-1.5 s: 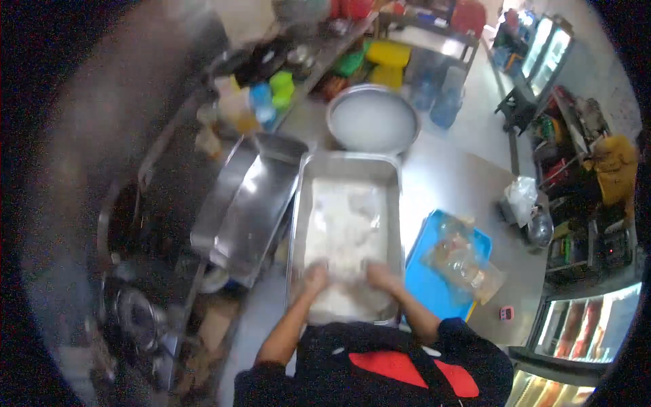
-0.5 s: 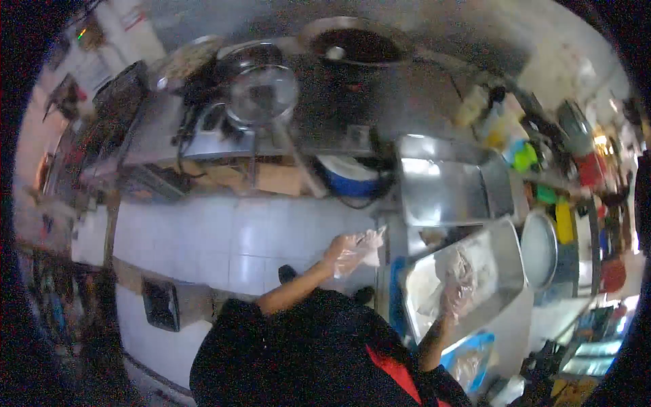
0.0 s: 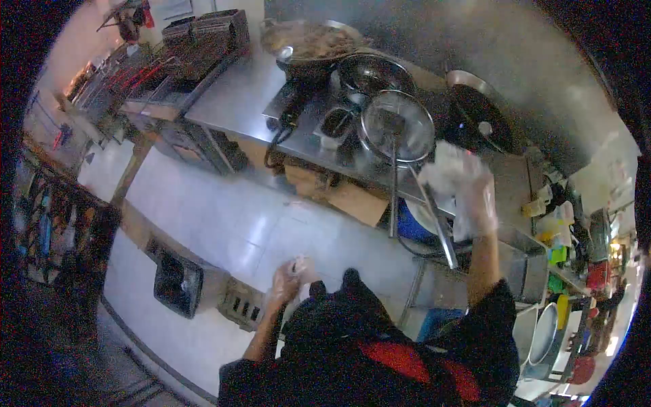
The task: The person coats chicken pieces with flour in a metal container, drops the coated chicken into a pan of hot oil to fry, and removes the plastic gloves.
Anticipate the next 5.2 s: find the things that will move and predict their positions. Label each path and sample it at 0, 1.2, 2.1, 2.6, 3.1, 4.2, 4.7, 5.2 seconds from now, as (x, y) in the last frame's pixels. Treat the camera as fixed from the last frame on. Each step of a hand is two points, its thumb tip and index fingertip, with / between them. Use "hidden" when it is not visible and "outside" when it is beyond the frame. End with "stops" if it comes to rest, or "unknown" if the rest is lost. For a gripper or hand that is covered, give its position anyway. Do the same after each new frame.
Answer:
flour-coated chicken piece: (448, 169) (367, 10) hidden hidden hidden hidden hidden hidden
flour-coated chicken piece: (301, 269) (207, 112) (309, 18) hidden hidden hidden hidden hidden
flour-coated chicken piece: hidden hidden hidden hidden hidden hidden (494, 349) (481, 371)
flour-coated chicken piece: hidden hidden hidden hidden hidden hidden (479, 343) (488, 364)
left hand: (301, 267)/(298, 258) (203, 107)/(204, 107) (316, 14)/(313, 10) (290, 15)/(298, 8) (346, 310)/(342, 308) (476, 359)/(476, 354) (478, 352)/(480, 336) (490, 376)/(489, 370)
right hand: (442, 169)/(443, 153) (367, 14)/(371, 15) (354, 167)/(377, 165) (361, 213)/(370, 221) (367, 386)/(379, 384) (507, 379)/(504, 379) (497, 349)/(499, 347) (478, 380)/(480, 377)

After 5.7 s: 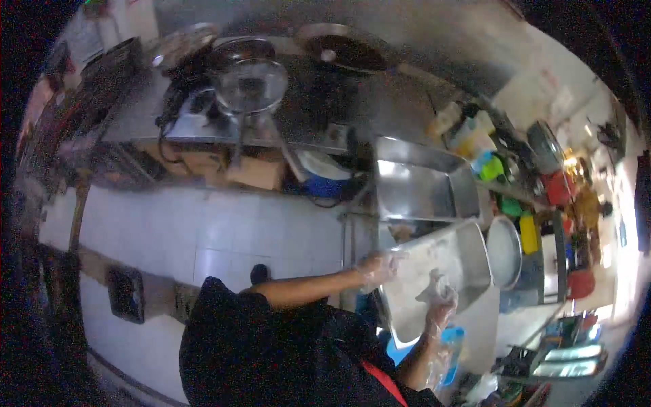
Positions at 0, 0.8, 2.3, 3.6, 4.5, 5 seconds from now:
flour-coated chicken piece: (437, 289) (163, 84) hidden hidden hidden hidden
flour-coated chicken piece: (388, 265) (122, 226) (144, 48) hidden hidden hidden
clear plastic glove: hidden hidden hidden (159, 167) (274, 313) (370, 285)
left hand: (398, 274)/(402, 262) (127, 223)/(124, 220) (142, 48)/(145, 43) (163, 175)/(169, 178) (261, 275)/(274, 286) (379, 267)/(382, 266)
right hand: (433, 291)/(442, 286) (165, 84)/(168, 71) (181, 70)/(190, 64) (178, 167)/(188, 166) (288, 359)/(292, 349) (361, 279)/(380, 277)

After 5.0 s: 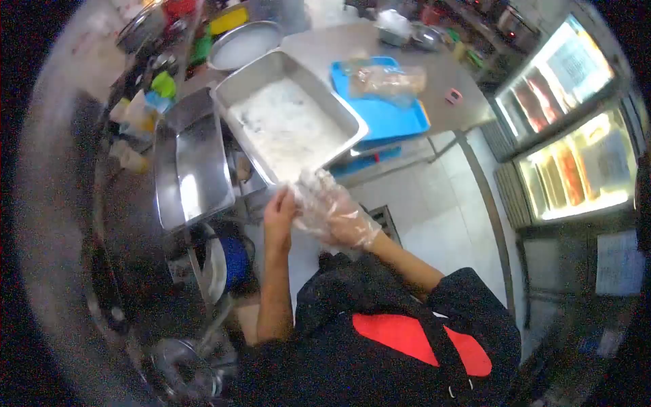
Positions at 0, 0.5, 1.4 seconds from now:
clear plastic glove: (313, 198) (319, 137) hidden
left hand: (290, 196)/(289, 188) (290, 118)/(288, 120) (316, 212)/(315, 216)
right hand: (310, 214)/(301, 195) (329, 154)/(316, 130) (329, 173)/(321, 171)

